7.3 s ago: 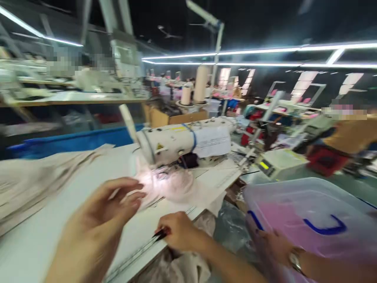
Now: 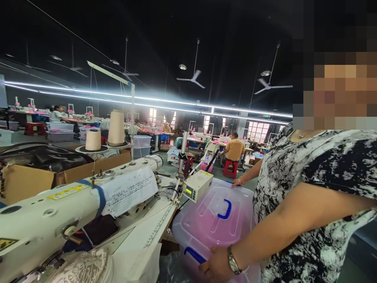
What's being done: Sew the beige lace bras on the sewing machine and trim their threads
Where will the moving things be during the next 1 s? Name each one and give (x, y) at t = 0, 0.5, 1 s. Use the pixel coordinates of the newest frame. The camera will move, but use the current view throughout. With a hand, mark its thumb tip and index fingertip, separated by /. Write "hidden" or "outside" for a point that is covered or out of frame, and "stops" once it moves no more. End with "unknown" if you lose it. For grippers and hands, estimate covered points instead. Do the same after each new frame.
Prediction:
right hand: outside/(204, 276) (177, 267)/(187, 259) outside

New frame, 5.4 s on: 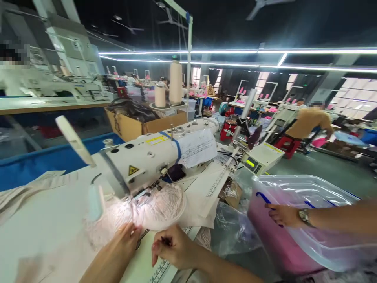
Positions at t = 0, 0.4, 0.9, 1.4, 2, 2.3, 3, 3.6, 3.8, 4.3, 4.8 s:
black thread snips: (165, 241) (167, 245) (164, 188) (162, 205) (160, 210) (159, 211) (159, 204) (156, 211) (155, 213) (155, 214) (155, 217)
beige lace bra: hidden (145, 213) (147, 214) (142, 214) (140, 215) (142, 213) (144, 217) (140, 225) (138, 229) (134, 235) (126, 243)
right hand: (148, 257)/(155, 267) (152, 249)/(149, 261) (159, 190)/(159, 191) (164, 199)/(146, 206) (163, 203)/(143, 209) (162, 205)/(145, 210) (159, 204)/(150, 207) (160, 205)/(141, 210) (159, 207)/(142, 211) (160, 207)/(141, 212) (159, 205)/(143, 220)

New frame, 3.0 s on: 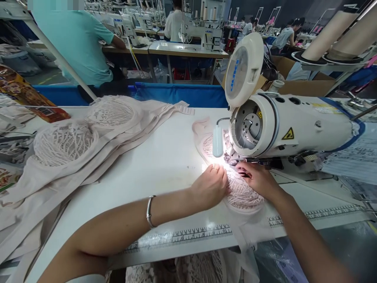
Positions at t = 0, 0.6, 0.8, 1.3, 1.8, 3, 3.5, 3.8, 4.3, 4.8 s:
black thread snips: (245, 175) (241, 179) (240, 180) (239, 180) (243, 185) (242, 184) (243, 185) (244, 185) (246, 186) (245, 183)
beige lace bra: (230, 175) (226, 179) (224, 180) (220, 181) (214, 182) (206, 169) (206, 167) (204, 165) (201, 161) (198, 156)
left hand: (229, 187)/(221, 178) (217, 172)/(223, 170) (215, 169)/(222, 171) (225, 179)/(223, 178) (223, 177)/(225, 179) (218, 172)/(218, 176) (221, 174)/(220, 173) (223, 177)/(220, 169) (219, 176)/(227, 178) (216, 167)/(224, 170)
right hand: (245, 174)/(236, 170) (248, 177)/(229, 167) (245, 177)/(229, 168) (245, 178)/(229, 169) (249, 177)/(232, 177) (241, 174)/(228, 172) (242, 175)/(229, 175) (240, 175)/(230, 174) (239, 176)/(232, 179) (250, 178)/(231, 174)

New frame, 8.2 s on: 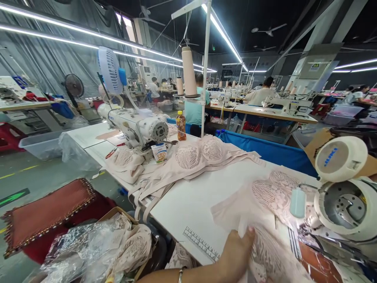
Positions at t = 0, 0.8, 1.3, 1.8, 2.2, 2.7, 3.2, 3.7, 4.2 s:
black thread snips: hidden hidden outside (321, 255) (318, 259) (309, 259) stops
beige lace bra: (271, 258) (278, 257) outside outside outside outside stops
left hand: (253, 226)/(253, 237) (274, 231)/(269, 219) (287, 266)/(299, 264) outside (307, 280)/(302, 251) (305, 281)/(301, 255) (305, 282)/(304, 249) (307, 279)/(305, 246) (306, 276)/(302, 242)

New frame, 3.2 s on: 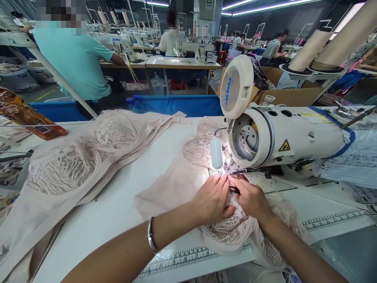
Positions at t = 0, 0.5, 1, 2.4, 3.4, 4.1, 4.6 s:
black thread snips: (233, 189) (234, 189) (233, 189) (254, 202) (242, 191) (242, 189) (247, 185)
beige lace bra: (237, 228) (238, 227) (237, 227) (235, 215) (234, 204) (234, 198) (234, 197)
left hand: (234, 207)/(230, 183) (235, 205)/(230, 181) (234, 204)/(228, 179) (231, 204)/(226, 197) (236, 205)/(225, 193) (236, 207)/(226, 187) (236, 205)/(226, 185)
right hand: (238, 187)/(227, 177) (239, 187)/(227, 177) (239, 187)/(227, 176) (246, 196)/(246, 198) (245, 190)/(230, 178) (245, 186)/(228, 179) (246, 184)/(236, 177)

